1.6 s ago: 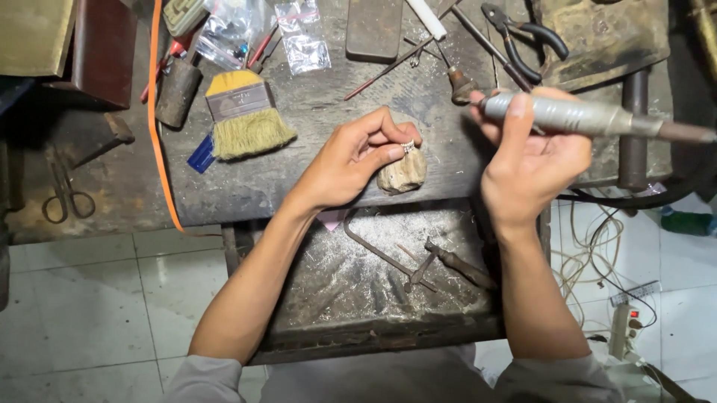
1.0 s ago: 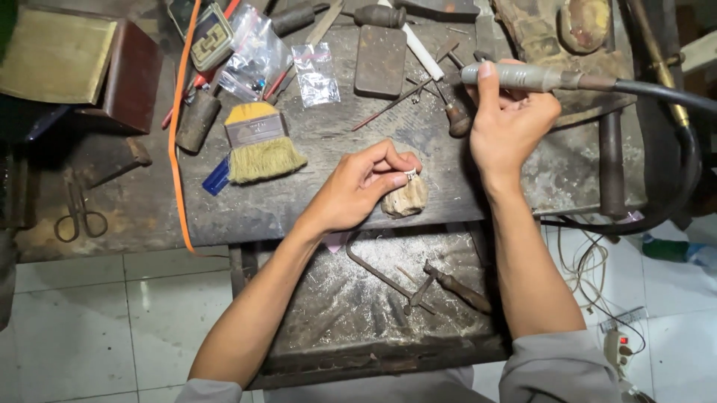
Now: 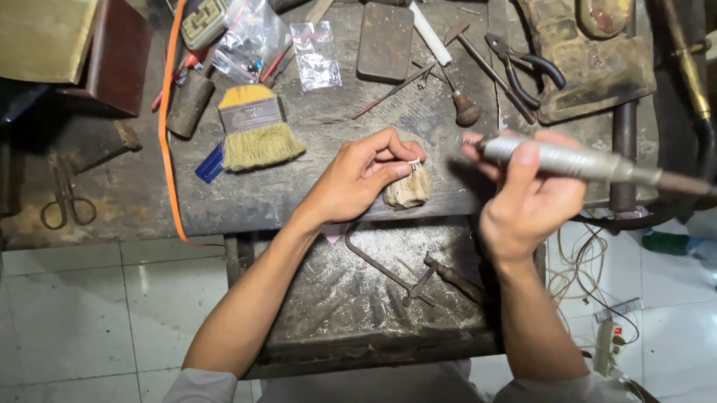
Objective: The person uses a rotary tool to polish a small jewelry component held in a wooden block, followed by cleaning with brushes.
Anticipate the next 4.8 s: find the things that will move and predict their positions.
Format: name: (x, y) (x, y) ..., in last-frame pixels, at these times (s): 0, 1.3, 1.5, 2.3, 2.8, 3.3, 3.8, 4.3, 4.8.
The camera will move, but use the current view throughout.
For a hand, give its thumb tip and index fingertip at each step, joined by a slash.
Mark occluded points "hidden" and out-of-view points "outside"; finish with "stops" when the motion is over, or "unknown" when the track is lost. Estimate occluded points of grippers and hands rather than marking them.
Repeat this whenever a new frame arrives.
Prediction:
gray rotary tool handpiece: (569, 161) (517, 183) (516, 183) (502, 187) (497, 188) (508, 188) (498, 190) (497, 187) (518, 191)
right hand: (524, 142)/(530, 137) (477, 168)/(487, 163) (476, 167)/(486, 162) (442, 173)/(462, 172) (440, 173)/(460, 171) (455, 171)/(470, 171) (444, 171)/(464, 170) (445, 170)/(464, 169) (452, 169)/(466, 165)

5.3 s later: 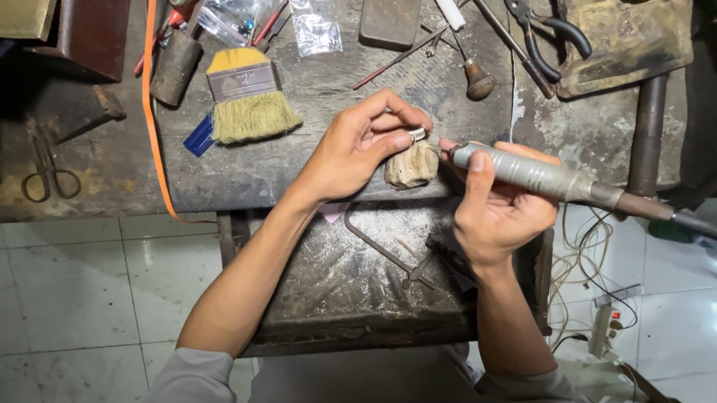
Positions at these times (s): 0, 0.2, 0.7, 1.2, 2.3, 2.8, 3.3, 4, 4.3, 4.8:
gray rotary tool handpiece: (533, 176) (533, 176) (533, 177) (534, 177) (574, 27) (536, 168) (522, 168) stops
small silver ring: (418, 134) (416, 127) (409, 123) (407, 123) (414, 136) (420, 138) (422, 142) stops
left hand: (413, 137)/(420, 119) (411, 131)/(421, 107) (402, 110)/(415, 98) (399, 106)/(411, 101) (411, 141)/(423, 118) (414, 146)/(417, 139) (415, 146)/(417, 138) (421, 148)/(415, 147) stops
right hand: (467, 146)/(479, 145) (469, 147)/(482, 145) (471, 151)/(486, 149) (475, 150)/(490, 145) (521, 5)/(520, 8) (481, 152)/(494, 140) (468, 152)/(484, 148) (460, 152)/(476, 150) stops

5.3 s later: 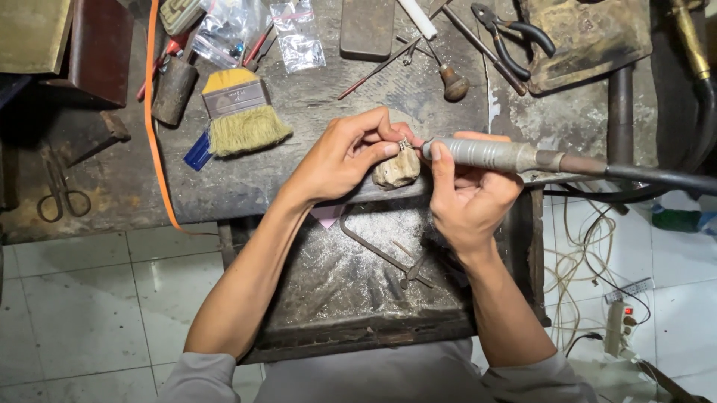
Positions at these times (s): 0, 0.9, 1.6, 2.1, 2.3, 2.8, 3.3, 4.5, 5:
gray rotary tool handpiece: (493, 154) (507, 165) (504, 163) (513, 162) (512, 162) (511, 163) (508, 164) stops
small silver ring: (404, 144) (392, 127) (386, 125) (387, 127) (389, 130) (394, 135) (394, 138) (392, 131) (396, 138)
left hand: (400, 148)/(399, 145) (388, 127)/(401, 109) (379, 112)/(390, 105) (378, 115)/(390, 104) (382, 123)/(388, 109) (398, 146)/(389, 117) (402, 153)/(394, 129) (394, 140)/(387, 114) (402, 149)/(404, 127)
right hand: (435, 146)/(451, 143) (449, 145)/(461, 138) (450, 144)/(463, 138) (465, 144)/(478, 138) (467, 147)/(481, 140) (464, 147)/(476, 141) (461, 150)/(476, 143) (452, 148)/(466, 139) (451, 145)/(465, 136)

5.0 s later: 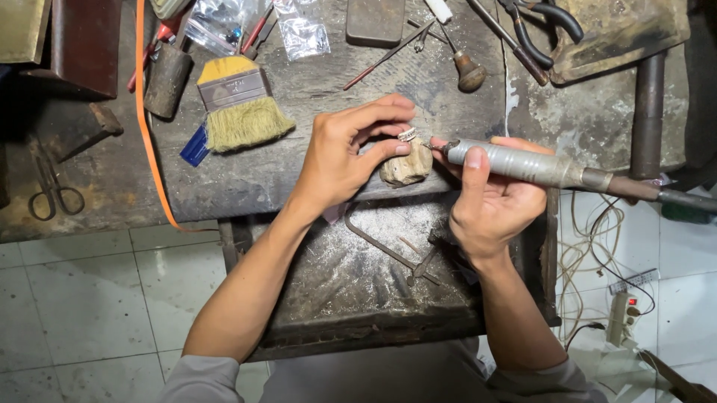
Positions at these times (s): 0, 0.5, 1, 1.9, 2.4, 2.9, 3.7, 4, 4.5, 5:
gray rotary tool handpiece: (524, 166) (522, 165) (519, 165) (509, 162) (546, 168) (588, 66) (549, 0) (569, 92) (517, 153) (516, 155)
left hand: (413, 146)/(415, 122) (411, 142)/(418, 128) (409, 139)/(421, 132) (416, 142)/(407, 143) (414, 144)/(407, 143) (400, 139)/(406, 119) (395, 137)/(403, 113) (400, 139)/(409, 117) (404, 140)/(407, 134) (404, 139)/(405, 135)
right hand: (467, 144)/(483, 134) (459, 147)/(476, 139) (463, 147)/(481, 144) (449, 148)/(469, 144) (479, 140)/(495, 135) (532, 44)/(547, 36) outside (523, 76)/(548, 59) (455, 145)/(470, 132) (456, 144)/(473, 135)

